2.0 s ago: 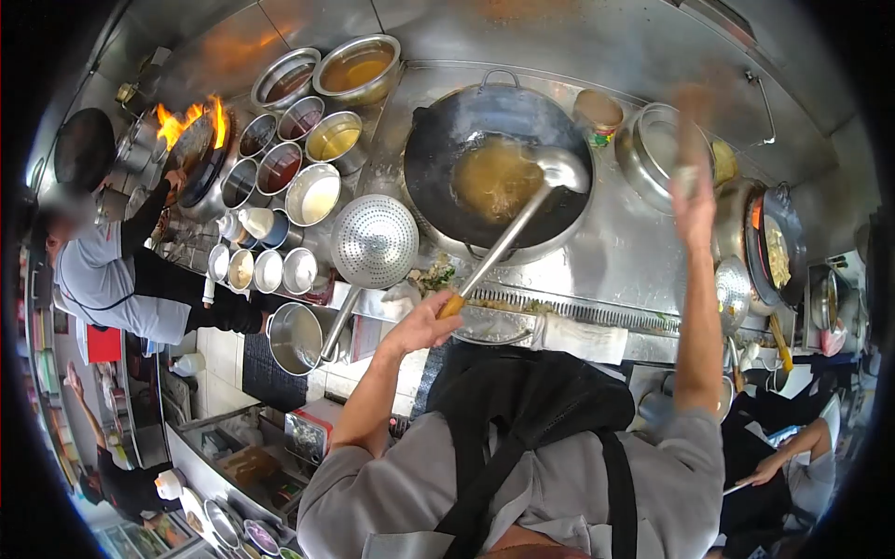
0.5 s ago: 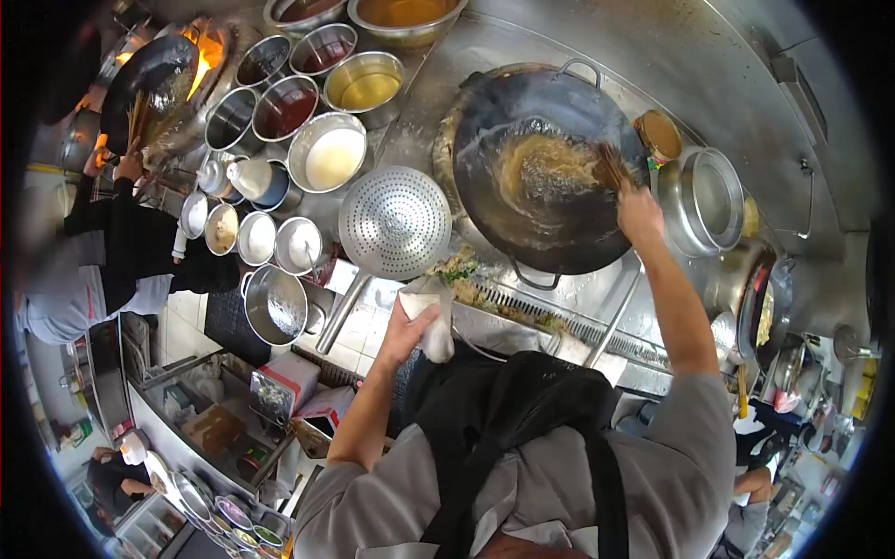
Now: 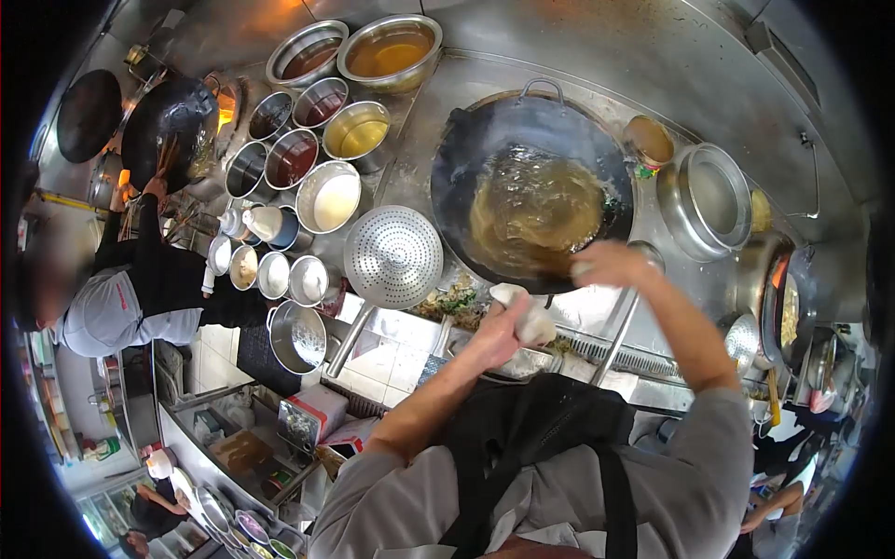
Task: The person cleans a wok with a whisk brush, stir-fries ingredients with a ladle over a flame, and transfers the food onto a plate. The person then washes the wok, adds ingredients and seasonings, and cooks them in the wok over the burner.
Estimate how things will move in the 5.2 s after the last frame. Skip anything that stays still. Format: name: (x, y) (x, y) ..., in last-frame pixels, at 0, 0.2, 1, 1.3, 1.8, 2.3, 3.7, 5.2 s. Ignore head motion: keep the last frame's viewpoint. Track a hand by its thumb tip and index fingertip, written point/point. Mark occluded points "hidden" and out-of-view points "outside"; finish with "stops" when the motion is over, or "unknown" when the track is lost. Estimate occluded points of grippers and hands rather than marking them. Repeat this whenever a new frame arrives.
black two-handled wok: (531, 193) (531, 193) (531, 193) (531, 193) (531, 193) (531, 193) (531, 193) (593, 197)
bamboo whisk brush: (562, 264) (583, 175) (490, 232) (505, 238) (513, 145) (577, 181) (561, 161) (686, 280)
left hand: (518, 293)/(527, 293) (530, 294)/(529, 288) (520, 296)/(521, 289) (519, 298)/(518, 291) (521, 298)/(519, 291) (515, 297)/(515, 290) (516, 302)/(512, 291) (545, 338)/(530, 316)
right hand: (582, 276)/(575, 255) (591, 203)/(594, 197) (505, 272)/(510, 235) (522, 231)/(529, 245) (502, 158)/(502, 162) (586, 198)/(589, 196) (565, 193)/(572, 189) (656, 269)/(636, 247)

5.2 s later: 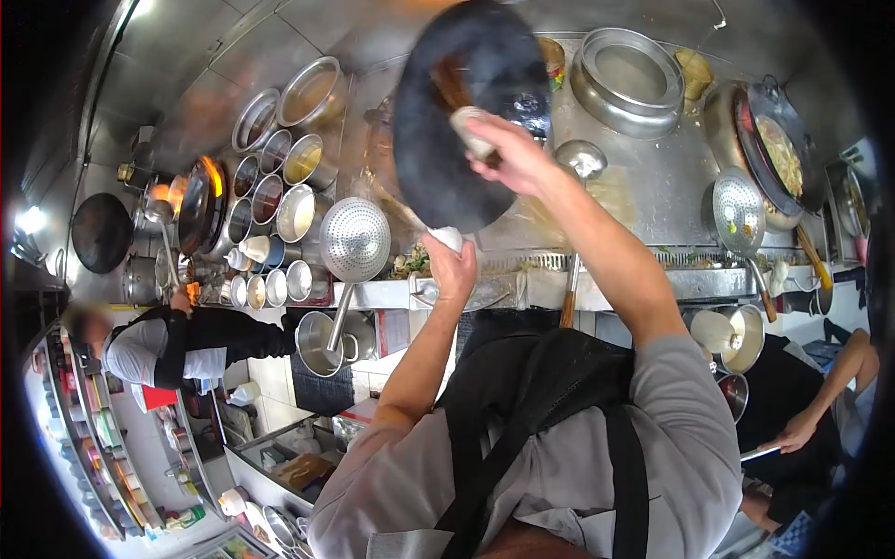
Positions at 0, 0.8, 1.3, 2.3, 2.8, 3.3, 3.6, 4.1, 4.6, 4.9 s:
black two-handled wok: (470, 117) (448, 142) (451, 138) (441, 140) stops
long steel ladle with wooden handle: (576, 240) (576, 240) (576, 240) (576, 240) (576, 240) (604, 194) (649, 99) (646, 100) (597, 116) (540, 149)
bamboo whisk brush: (461, 106) (563, 106) (567, 177) (395, 198) (528, 201) (544, 226) (544, 226) (544, 226) (549, 218) (550, 246)
bunched white cloth: (446, 239) (435, 237) (446, 260) (438, 238) (385, 297) stops
left hand: (462, 244)/(439, 229) (431, 216)/(429, 211) (456, 254)/(435, 243) (417, 218)/(425, 228) (385, 286)/(382, 275) (395, 300)/(371, 296) (394, 304)/(369, 299) (584, 312)/(596, 275) (535, 251)/(535, 221) (559, 273)/(551, 244)
right hand: (471, 123)/(462, 121) (582, 161)/(600, 122) (573, 219)/(592, 193) (417, 194)/(422, 192) (531, 237)/(555, 216) (597, 209)/(613, 183) (649, 135)/(663, 111) (652, 110)/(658, 118) (635, 128)/(606, 127) (559, 163)/(556, 162)

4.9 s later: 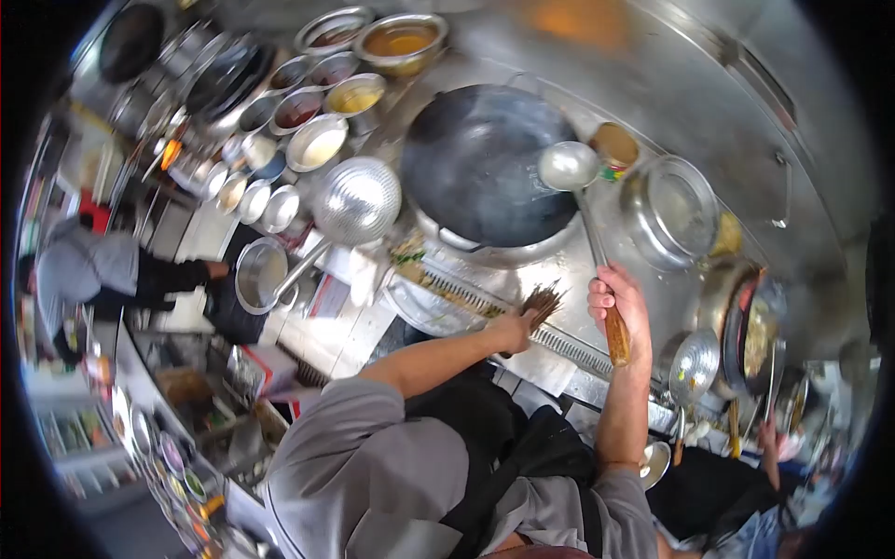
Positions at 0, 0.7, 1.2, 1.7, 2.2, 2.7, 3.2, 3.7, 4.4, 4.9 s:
long steel ladle with wooden handle: (594, 245) (534, 246) (516, 245) (497, 208) (491, 256) (519, 267) (533, 250) (512, 249) (507, 216) (497, 240)
small steel bowl of white chunks: hidden hidden (234, 550) (236, 551) (226, 493) (320, 250) (360, 213) stops
squeeze bottle of dark sauce: (236, 151) (236, 151) (236, 151) (236, 151) (236, 151) (236, 151) (236, 151) (236, 157) (198, 159) (221, 172)
left hand: (527, 342)/(533, 312) (399, 282)/(380, 263) (270, 408)/(256, 411) (251, 549)/(258, 553) (242, 499)/(241, 497) (314, 270)/(312, 263) (311, 226)/(296, 221) (253, 163)/(228, 164) (204, 147)/(183, 150) (226, 163)/(203, 151)
right hand: (604, 268)/(600, 263) (537, 302)/(549, 269) (519, 291)/(525, 260) (504, 263)/(513, 245) (476, 298)/(493, 266) (507, 309)/(530, 280) (526, 314)/(540, 286) (498, 303)/(518, 276) (489, 285)/(513, 261) (491, 278)/(500, 261)

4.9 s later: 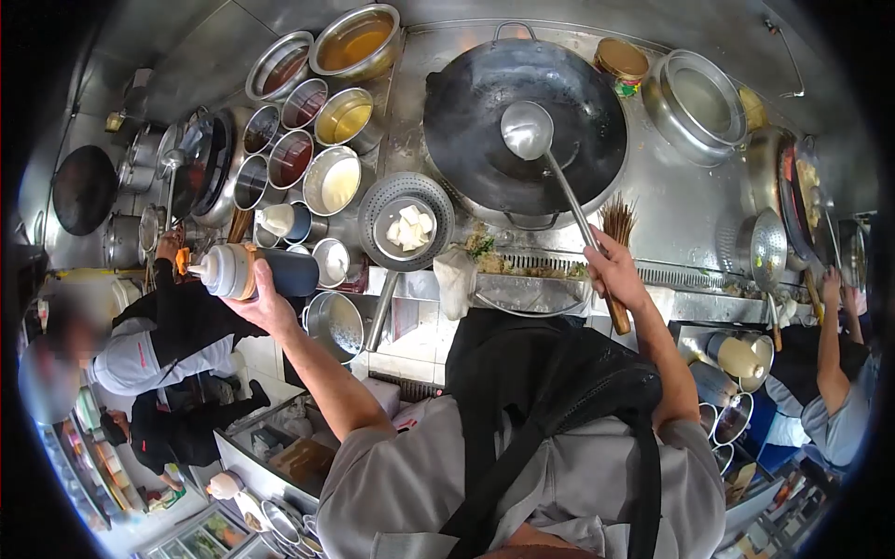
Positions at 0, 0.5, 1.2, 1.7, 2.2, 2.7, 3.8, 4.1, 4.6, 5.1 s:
long steel ladle with wooden handle: (573, 207) (596, 214) (625, 214) (685, 239) (678, 225) (607, 252) (574, 194) (537, 177) (530, 205) (554, 225)
squeeze bottle of dark sauce: (257, 273) (277, 275) (303, 231) (320, 248) (410, 221) (472, 178) (245, 302) (230, 254) (256, 230) (256, 226)
left hand: (257, 261)/(223, 260) (280, 262)/(239, 257) (317, 221)/(258, 207) (332, 238)/(273, 225) (436, 214)/(431, 182) (503, 193)/(481, 173) (250, 289)/(228, 284) (241, 240)/(218, 247) (267, 220)/(249, 230) (268, 228)/(254, 232)
right hand: (587, 250)/(585, 227) (621, 256)/(606, 242) (645, 274)/(624, 248) (672, 279)/(689, 254) (666, 287)/(680, 259) (622, 307)/(619, 276) (587, 260)/(593, 225) (558, 213)/(562, 196) (541, 239)/(547, 219) (561, 271)/(573, 242)

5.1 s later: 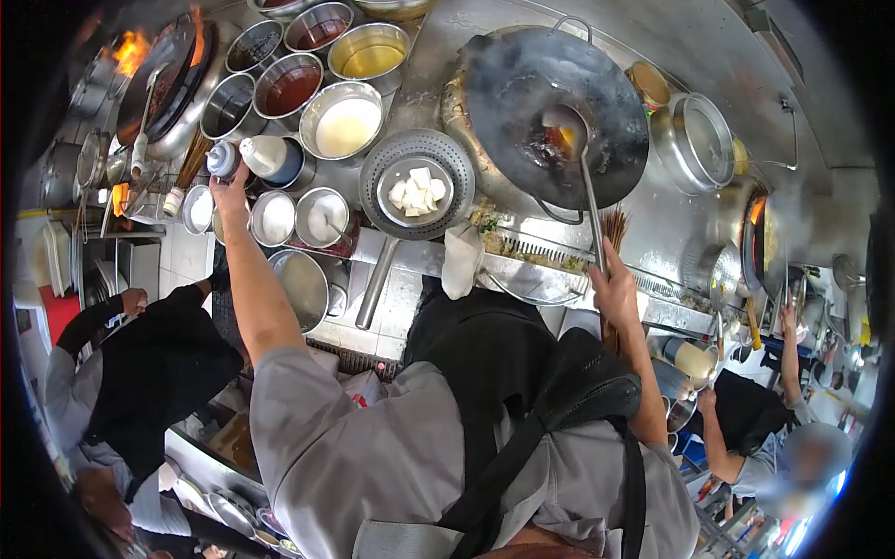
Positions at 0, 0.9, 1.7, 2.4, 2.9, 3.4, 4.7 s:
long steel ladle with wooden handle: (594, 224) (712, 251) (710, 182) (705, 200) (714, 202) (727, 154) (647, 267)
left hand: (241, 165)/(219, 168) (465, 268)/(467, 244) (660, 235)/(675, 214) (744, 176)/(735, 169) (681, 220)/(672, 203) (526, 302)/(517, 291) (491, 551)/(484, 539)
right hand: (596, 268)/(607, 243) (678, 301)/(705, 284) (710, 182)/(703, 186) (703, 201)/(700, 204) (716, 202)/(714, 202) (735, 149)/(738, 153) (634, 287)/(648, 272)

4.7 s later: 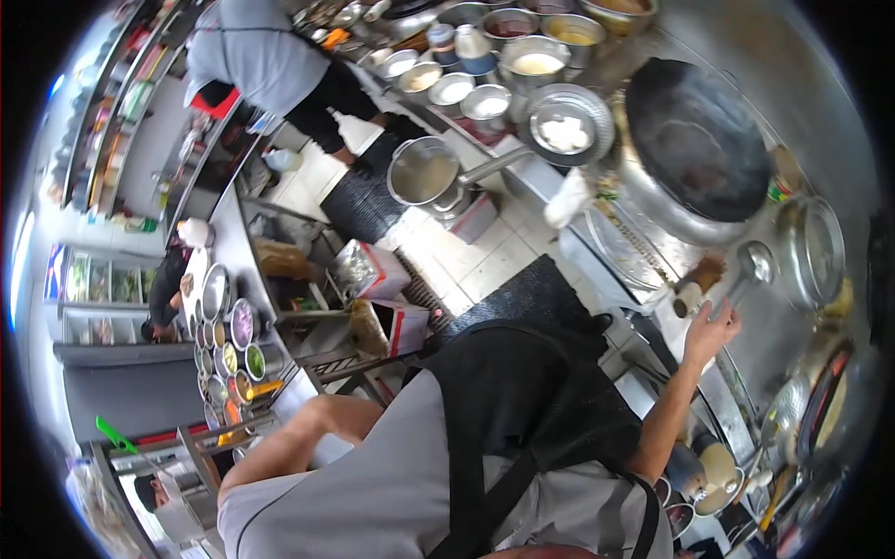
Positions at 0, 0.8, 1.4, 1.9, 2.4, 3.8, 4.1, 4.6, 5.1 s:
long steel ladle with wooden handle: (729, 298) (722, 336) (730, 339) (735, 330) (735, 324) (733, 310) stops
left hand: (379, 454)/(386, 442) (362, 444)/(376, 431) (410, 465)/(424, 446) (457, 469)/(461, 456) (468, 468)/(478, 450) (616, 121)/(618, 135) (405, 46)/outside (652, 159)/(719, 259) (633, 176)/(641, 159)
right hand: (709, 304)/(728, 297) (668, 360)/(684, 355) (690, 356)/(702, 346) (709, 351)/(719, 343) (710, 350)/(719, 341) (687, 280)/(675, 265) (663, 228)/(640, 188) (697, 308)/(694, 283) (693, 305)/(694, 301)

